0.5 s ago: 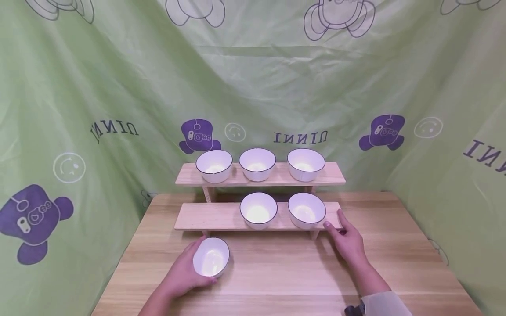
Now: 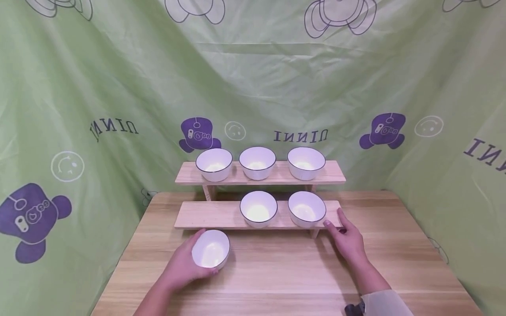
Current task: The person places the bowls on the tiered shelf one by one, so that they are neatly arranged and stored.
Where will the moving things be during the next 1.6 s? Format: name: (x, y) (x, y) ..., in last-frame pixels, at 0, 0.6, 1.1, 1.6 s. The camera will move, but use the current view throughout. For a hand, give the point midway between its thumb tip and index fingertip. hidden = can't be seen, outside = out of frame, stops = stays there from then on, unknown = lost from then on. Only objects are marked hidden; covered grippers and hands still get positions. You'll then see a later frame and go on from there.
white bowl with dark rim: (210, 250) (208, 235) (209, 220) (210, 211)
left hand: (210, 251) (207, 236) (207, 220) (209, 210)

